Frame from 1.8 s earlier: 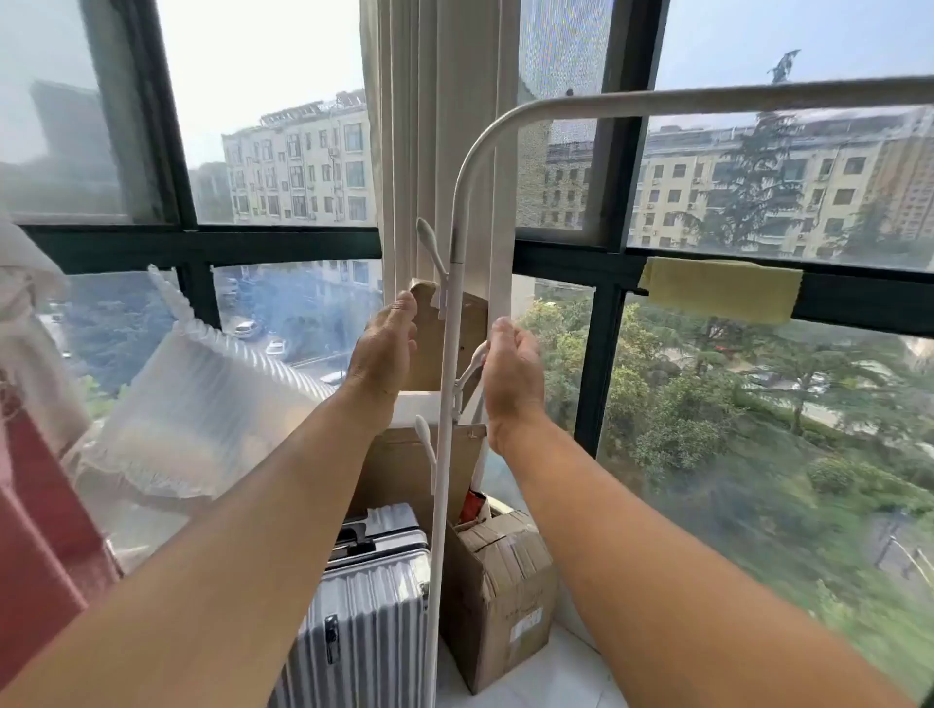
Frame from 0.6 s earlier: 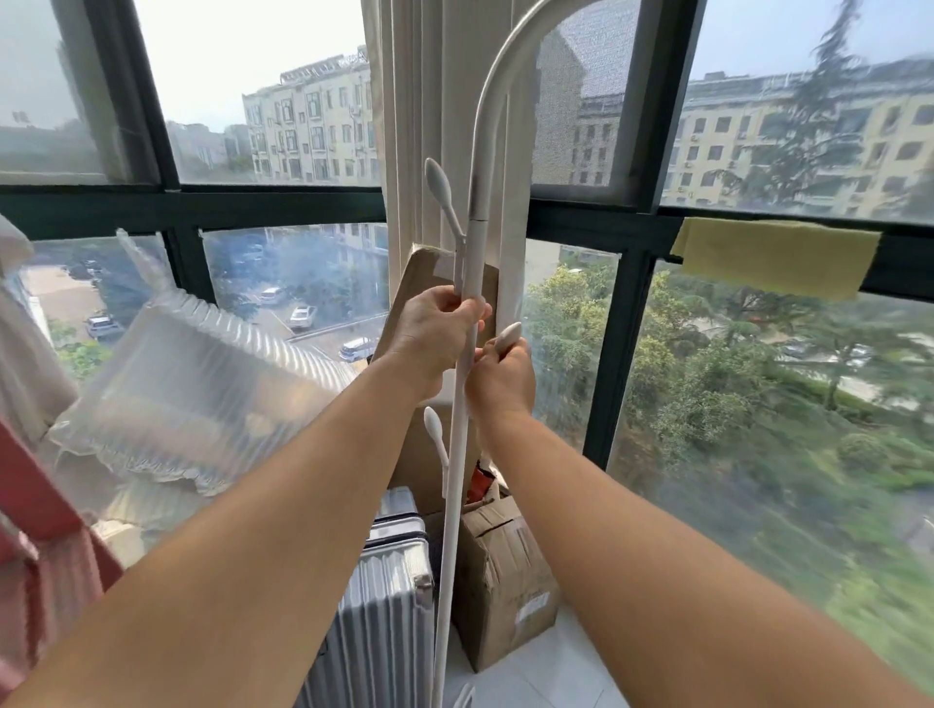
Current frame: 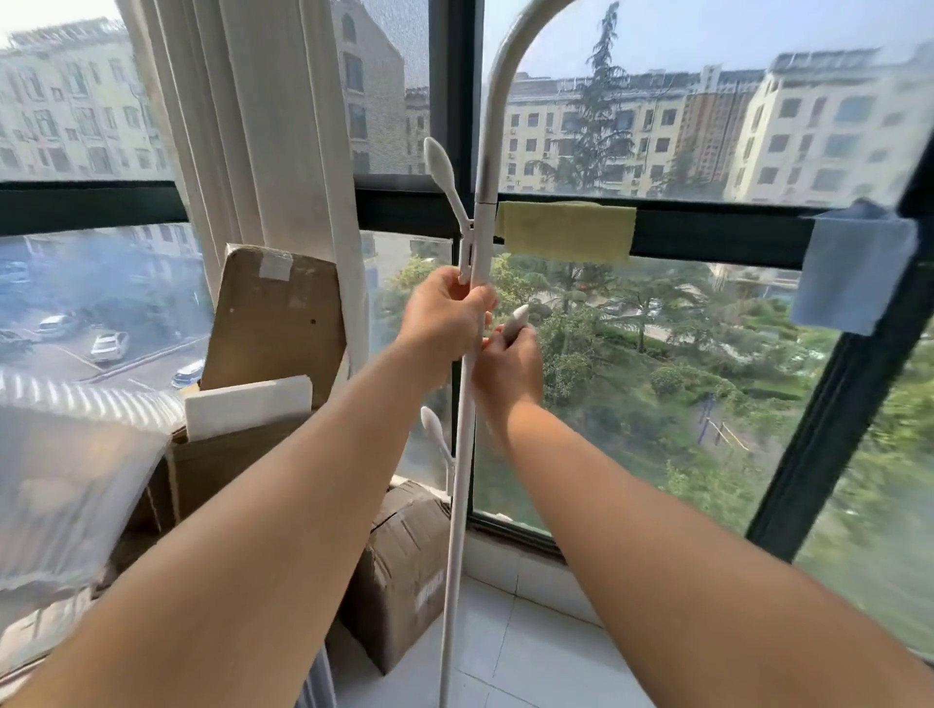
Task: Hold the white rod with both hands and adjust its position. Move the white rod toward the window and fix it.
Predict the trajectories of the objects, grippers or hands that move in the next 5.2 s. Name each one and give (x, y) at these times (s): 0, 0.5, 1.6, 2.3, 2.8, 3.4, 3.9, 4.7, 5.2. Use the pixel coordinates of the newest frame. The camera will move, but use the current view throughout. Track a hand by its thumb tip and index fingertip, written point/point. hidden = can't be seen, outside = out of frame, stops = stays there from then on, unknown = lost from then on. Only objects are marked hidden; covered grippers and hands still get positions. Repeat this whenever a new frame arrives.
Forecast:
white metal clothes rack: (468, 394) (544, 400) (667, 379) (797, 424) outside outside outside outside hidden
left hand: (491, 287)/(490, 288) (579, 295)/(576, 288) (719, 266)/(723, 279) (905, 245)/(895, 280) outside outside outside unknown
right hand: (502, 331)/(490, 338) (582, 334)/(574, 334) (729, 322)/(705, 333) (878, 370)/(852, 390) outside outside outside unknown

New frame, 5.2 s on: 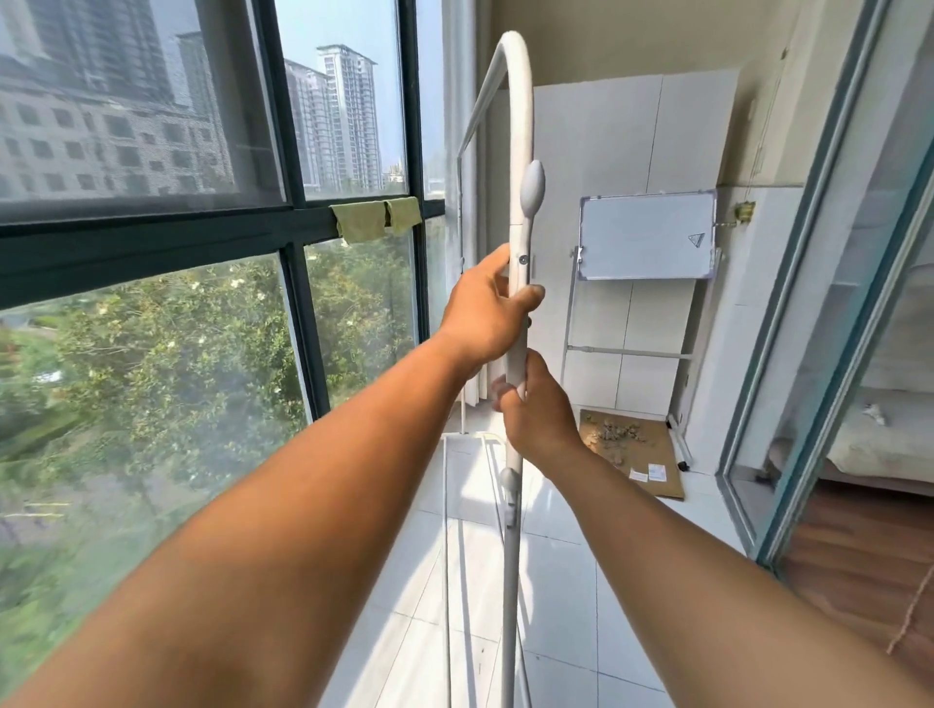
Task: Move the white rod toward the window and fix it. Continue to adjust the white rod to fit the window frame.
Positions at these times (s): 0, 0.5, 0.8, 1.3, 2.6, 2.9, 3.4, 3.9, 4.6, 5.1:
white metal clothes rack: (515, 401) (505, 363) (509, 337) (525, 316) (542, 302) (536, 297) (542, 295) (540, 299) (499, 299) (455, 302)
left hand: (536, 283)/(540, 267) (520, 274)/(524, 262) (522, 259)/(526, 247) (537, 251)/(537, 244) (549, 252)/(548, 248) (543, 247)/(543, 242) (550, 247)/(545, 247) (549, 257)/(537, 246) (505, 255)/(495, 246) (459, 258)/(454, 255)
right hand: (507, 389)/(500, 375) (495, 345)/(496, 338) (498, 324)/(497, 313) (520, 315)/(513, 296) (548, 317)/(535, 305) (541, 311)/(528, 293) (544, 303)/(536, 288) (541, 311)/(533, 307) (498, 307)/(491, 307) (458, 313)/(450, 303)

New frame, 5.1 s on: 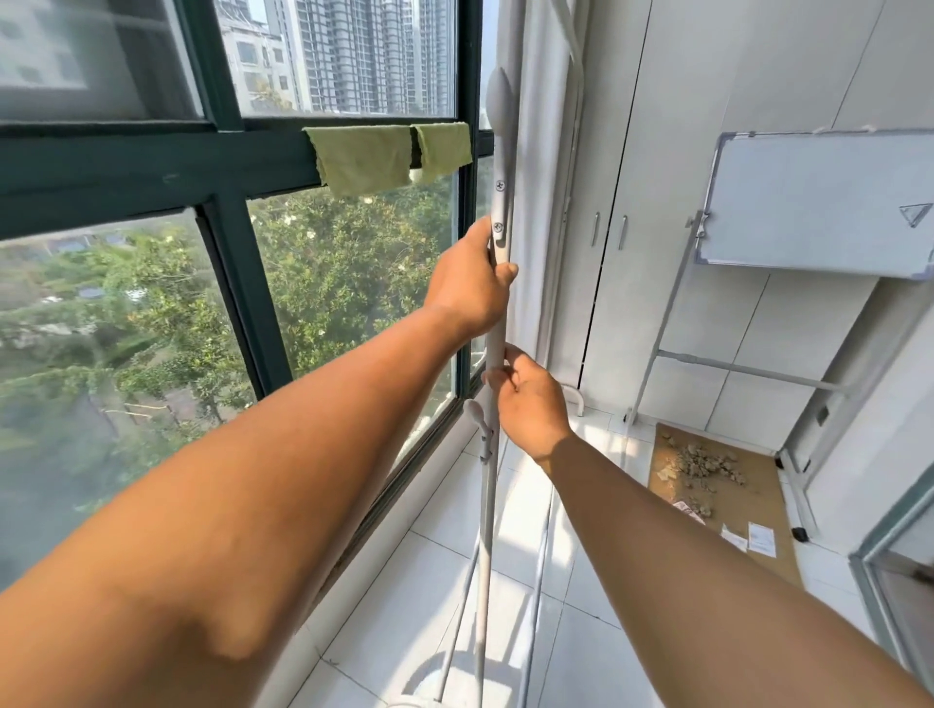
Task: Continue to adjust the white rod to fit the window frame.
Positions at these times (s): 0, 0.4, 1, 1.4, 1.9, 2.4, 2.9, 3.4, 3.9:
white metal clothes rack: (495, 353) (437, 344) (349, 327) (320, 318) (310, 317) (303, 313) (300, 309) (289, 313) (220, 347)
left hand: (511, 262)/(501, 255) (443, 255)/(432, 252) (347, 240)/(339, 232) (314, 233)/(306, 211) (301, 236)/(299, 207) (296, 242)/(298, 213) (296, 218)/(297, 185) (288, 217)/(284, 179) (229, 204)/(225, 200)
right hand: (499, 374)/(484, 349) (443, 363)/(431, 343) (360, 343)/(335, 350) (324, 334)/(313, 329) (313, 333)/(308, 327) (297, 316)/(305, 295) (299, 288)/(310, 278) (280, 281)/(302, 270) (261, 233)/(275, 260)

